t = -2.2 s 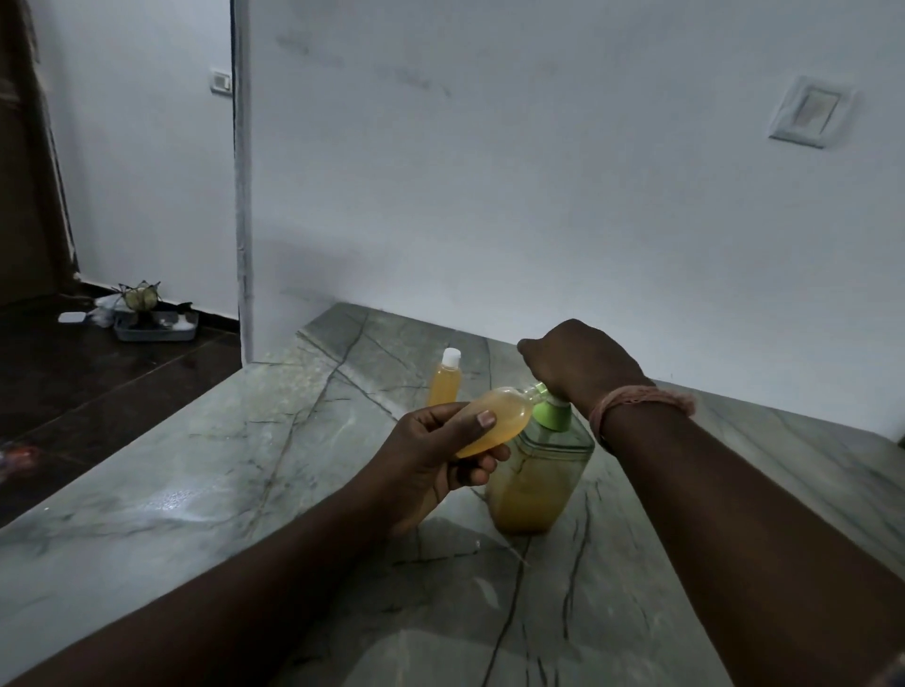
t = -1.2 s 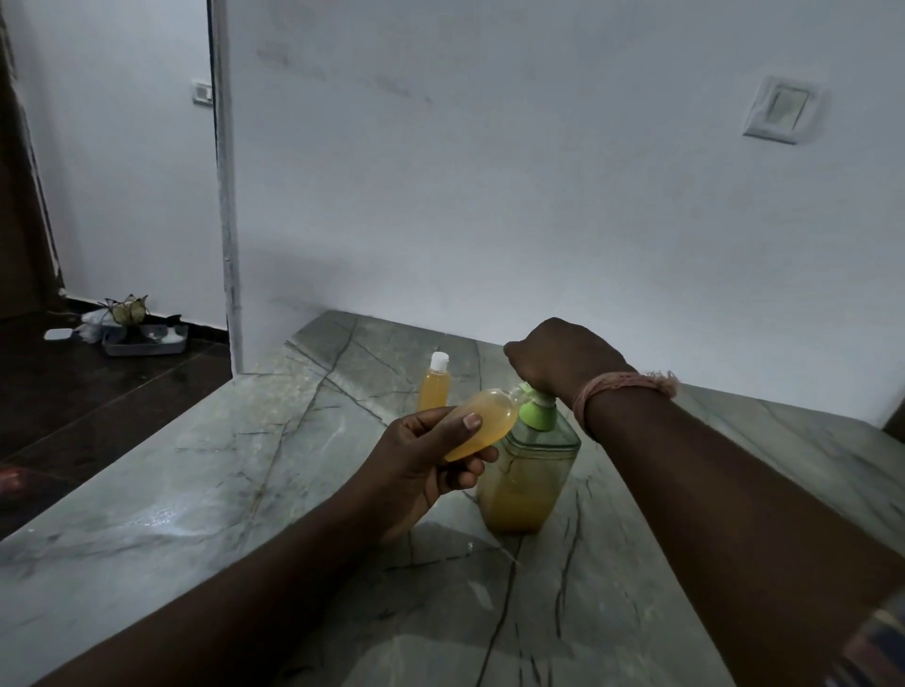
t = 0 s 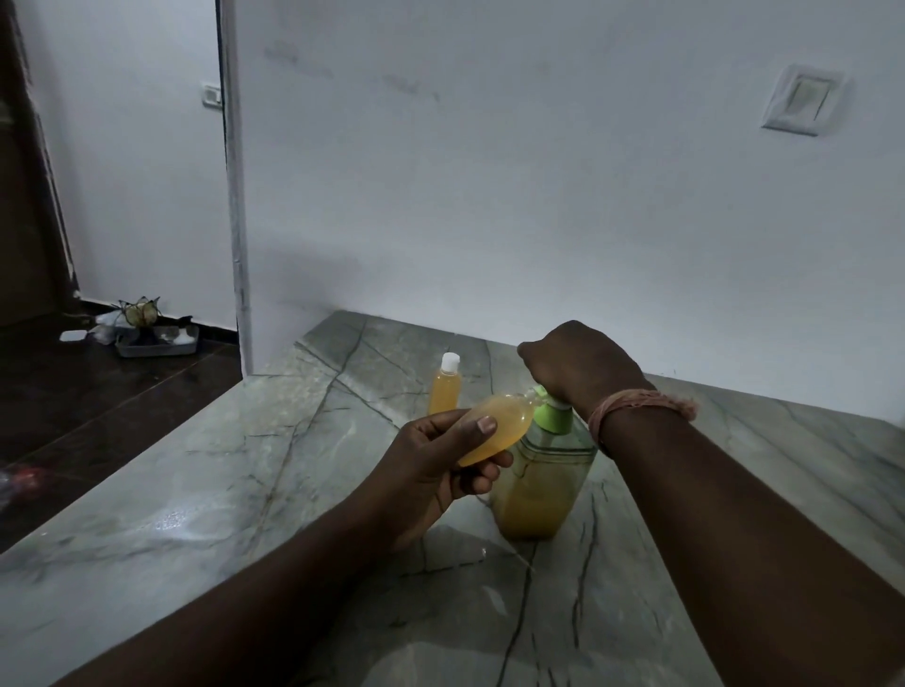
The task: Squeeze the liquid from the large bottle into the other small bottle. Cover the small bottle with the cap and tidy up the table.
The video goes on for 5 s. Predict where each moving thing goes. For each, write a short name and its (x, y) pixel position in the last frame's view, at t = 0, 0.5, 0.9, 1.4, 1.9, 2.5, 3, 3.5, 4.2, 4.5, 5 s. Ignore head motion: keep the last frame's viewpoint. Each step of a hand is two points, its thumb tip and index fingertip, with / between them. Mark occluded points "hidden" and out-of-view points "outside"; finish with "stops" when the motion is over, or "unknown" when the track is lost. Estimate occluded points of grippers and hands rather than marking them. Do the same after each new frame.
small oval clear bottle: (495, 428) (495, 428) (492, 427) (493, 428) (493, 432) (382, 371) (366, 375) (383, 367) (406, 373) stops
small green cap: hidden hidden hidden hidden hidden (415, 439) (404, 434) (417, 319) (416, 327) (415, 334) (408, 334)
large bottle with green pump: (542, 482) (542, 482) (540, 480) (540, 480) (528, 468) stops
left hand: (487, 424)/(505, 422) (486, 427)/(507, 424) (486, 427)/(505, 423) (487, 428)/(505, 424) (492, 430)/(508, 421) (388, 376)/(388, 359) (373, 380)/(365, 363) (388, 373)/(383, 357) (407, 378)/(407, 360) stops
right hand: (533, 353)/(544, 373) (531, 356)/(541, 374) (533, 353)/(544, 371) (531, 356)/(543, 374) (535, 342)/(556, 361) (450, 312)/(455, 326) (415, 432)/(405, 417) (410, 325)/(412, 298) (441, 331)/(401, 319) (415, 334)/(411, 334) (422, 333)/(403, 327)

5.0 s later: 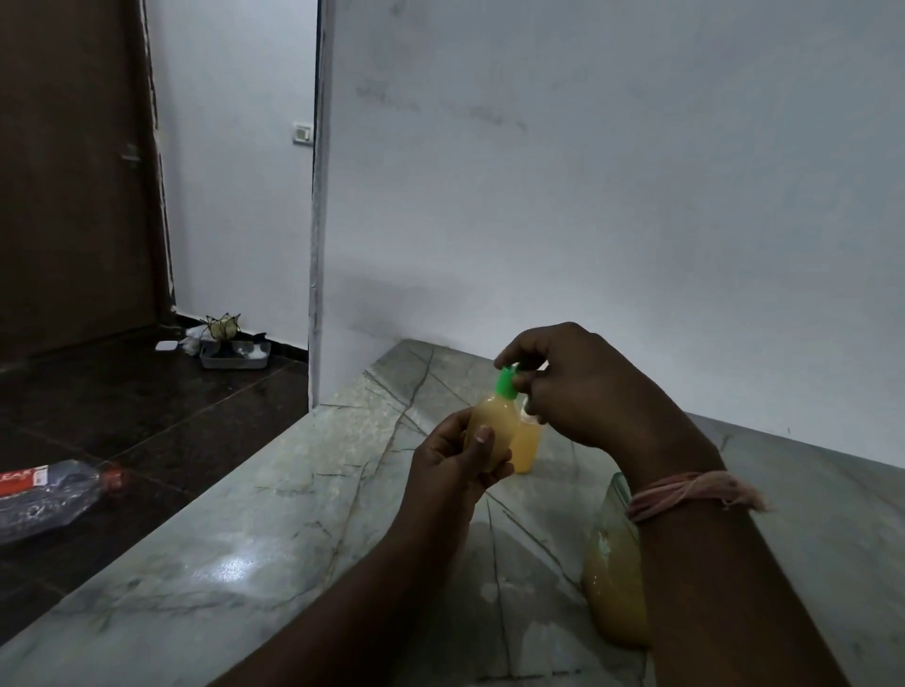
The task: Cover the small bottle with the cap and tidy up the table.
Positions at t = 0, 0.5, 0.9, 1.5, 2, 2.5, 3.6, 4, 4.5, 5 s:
small oval clear bottle: (492, 428) (484, 425) (471, 417) (463, 415) (467, 431) stops
small green cap: (506, 382) (505, 373) (505, 375) (471, 375) (478, 389) stops
large bottle with green pump: (622, 569) (622, 569) (622, 569) (622, 569) (622, 569) (622, 569) (622, 569) (675, 586) (638, 468) (631, 421)
left hand: (491, 431)/(489, 409) (483, 425)/(485, 406) (472, 424)/(465, 399) (466, 424)/(458, 400) (435, 440)/(427, 391) (440, 461)/(437, 403) (562, 542)/(570, 518) (709, 596)/(599, 487) (649, 448)/(634, 408) (628, 396)/(620, 372)
right hand: (516, 379)/(495, 371) (489, 374)/(503, 377) (463, 361)/(503, 391) (475, 371)/(476, 358) (464, 413)/(478, 393) (468, 418)/(485, 398) (617, 575)/(621, 620) (790, 563)/(756, 565) (700, 434)/(666, 425) (659, 400)/(650, 388)

